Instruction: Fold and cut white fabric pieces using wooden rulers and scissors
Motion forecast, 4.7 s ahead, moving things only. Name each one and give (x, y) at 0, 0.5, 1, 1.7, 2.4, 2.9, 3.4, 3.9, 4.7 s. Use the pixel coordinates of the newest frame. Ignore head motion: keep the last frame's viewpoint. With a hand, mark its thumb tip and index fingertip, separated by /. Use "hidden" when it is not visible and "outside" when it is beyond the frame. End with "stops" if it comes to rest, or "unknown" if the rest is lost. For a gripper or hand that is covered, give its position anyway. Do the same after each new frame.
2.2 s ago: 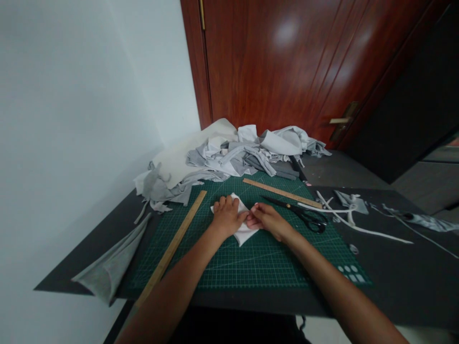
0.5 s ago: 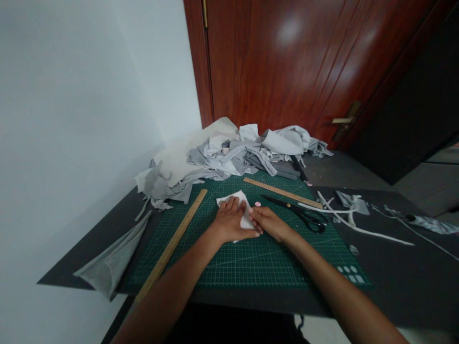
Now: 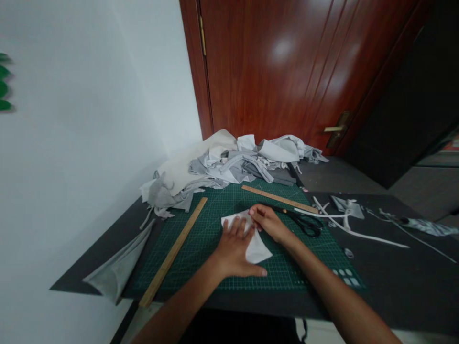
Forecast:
folded white fabric piece: (247, 238) (246, 275) (247, 274) (244, 273) (246, 274) (247, 272) (245, 271) (245, 275) (246, 277)
left hand: (266, 278)/(255, 226) (262, 283)/(254, 252) (266, 293)/(249, 247) (257, 289)/(249, 244) (259, 288)/(254, 249) (274, 306)/(259, 247) (275, 311)/(258, 244) (231, 247)/(234, 247) (217, 243)/(222, 235)
right hand: (248, 212)/(251, 219) (244, 238)/(241, 243) (252, 224)/(251, 228) (250, 243)/(253, 242) (253, 238)/(257, 240) (256, 235)/(260, 237) (237, 223)/(240, 232) (232, 235)/(236, 242) (226, 251)/(224, 250)

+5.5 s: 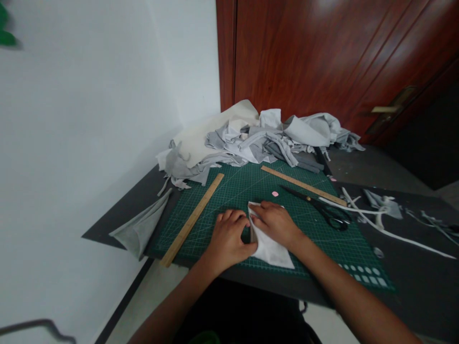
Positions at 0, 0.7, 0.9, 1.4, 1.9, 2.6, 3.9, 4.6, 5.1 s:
left hand: (251, 238)/(251, 229) (252, 237)/(254, 240) (250, 233)/(250, 234) (251, 234)/(254, 230) (251, 232)/(251, 231) (250, 232)/(258, 228) (247, 229)/(251, 220) (249, 226)/(249, 213) (246, 227)/(252, 215)
right hand: (253, 217)/(249, 206) (253, 215)/(249, 206) (253, 215)/(248, 206) (254, 215)/(249, 206) (252, 216)/(249, 206) (253, 216)/(249, 205) (254, 214)/(253, 216) (254, 216)/(249, 213) (254, 216)/(247, 208)

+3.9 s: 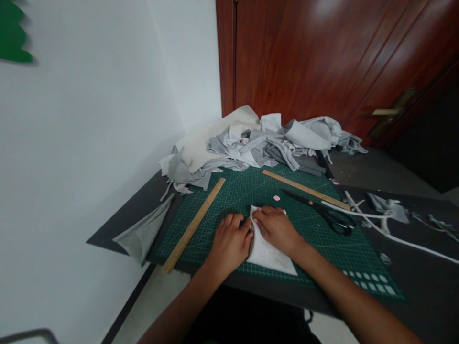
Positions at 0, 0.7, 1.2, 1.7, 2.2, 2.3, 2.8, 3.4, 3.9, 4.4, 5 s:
folded white fabric piece: (270, 243) (270, 243) (270, 243) (269, 243) (269, 243) (269, 242) (268, 243) (269, 242) (264, 231) (263, 227) (261, 223)
left hand: (249, 234)/(253, 225) (251, 231)/(251, 218) (248, 232)/(253, 220) (250, 237)/(258, 236) (256, 235)/(257, 238) (257, 235)/(257, 238) (258, 238)/(259, 227) (262, 240)/(264, 239) (269, 220)/(268, 216) (273, 208)/(268, 208) (275, 213)/(268, 202)
right hand: (256, 219)/(255, 221) (255, 221)/(251, 218) (256, 221)/(248, 212) (261, 222)/(248, 212) (258, 218)/(250, 213) (258, 219)/(249, 212) (257, 218)/(249, 211) (258, 218)/(249, 212) (266, 208)/(257, 203) (277, 197)/(268, 195) (280, 198)/(272, 199)

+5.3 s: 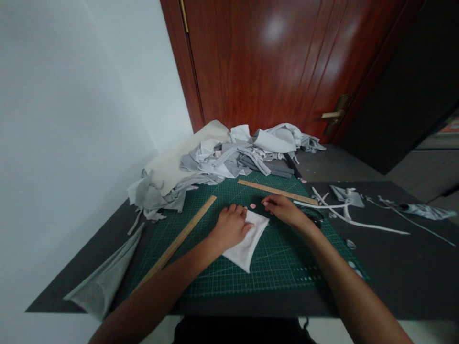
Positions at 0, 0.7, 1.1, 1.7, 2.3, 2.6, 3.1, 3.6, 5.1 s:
folded white fabric piece: (244, 238) (238, 231) (235, 229) (233, 228) (232, 227) (231, 226) (230, 226) (230, 226) (227, 224)
left hand: (254, 225)/(247, 211) (261, 238)/(257, 214) (257, 230)/(253, 211) (253, 235)/(256, 215) (249, 228)/(256, 216) (246, 229)/(255, 221) (247, 224)/(254, 217) (245, 223)/(253, 220) (245, 221)/(245, 219)
right hand: (264, 205)/(261, 207) (263, 205)/(262, 210) (255, 210)/(250, 210) (254, 220)/(250, 223) (258, 221)/(251, 227) (254, 222)/(251, 227) (251, 222)/(248, 224) (250, 224)/(248, 226) (249, 223)/(242, 223)

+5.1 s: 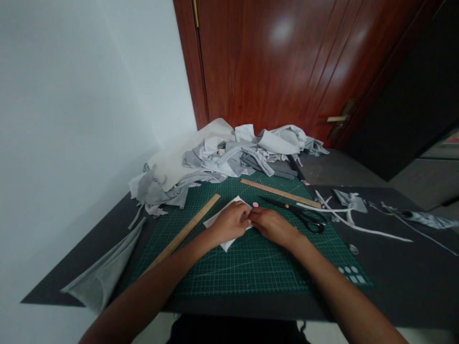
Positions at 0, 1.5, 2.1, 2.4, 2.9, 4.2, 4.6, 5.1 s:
left hand: (248, 221)/(248, 219) (250, 226)/(247, 226) (250, 222)/(247, 225) (250, 225)/(248, 224) (248, 217)/(245, 226) (248, 225)/(249, 229) (251, 227)/(250, 231) (250, 222)/(252, 225)
right hand: (252, 223)/(245, 223) (253, 220)/(248, 225) (252, 221)/(248, 224) (253, 219)/(247, 224) (252, 220)/(249, 223) (257, 219)/(251, 226) (258, 222)/(251, 229) (262, 223)/(250, 230)

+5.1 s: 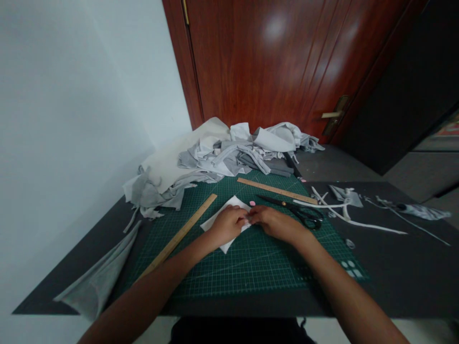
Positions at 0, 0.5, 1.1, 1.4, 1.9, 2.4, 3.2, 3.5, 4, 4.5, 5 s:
left hand: (247, 221)/(249, 224) (245, 224)/(257, 218) (245, 225)/(256, 213) (245, 225)/(255, 213) (247, 225)/(256, 213) (247, 225)/(255, 213) (249, 228)/(254, 215) (249, 228)/(254, 215) (252, 229)/(256, 214) stops
right hand: (259, 222)/(247, 230) (262, 210)/(253, 215) (259, 214)/(257, 217) (256, 213)/(253, 215) (259, 212)/(252, 213) (255, 213)/(250, 212) stops

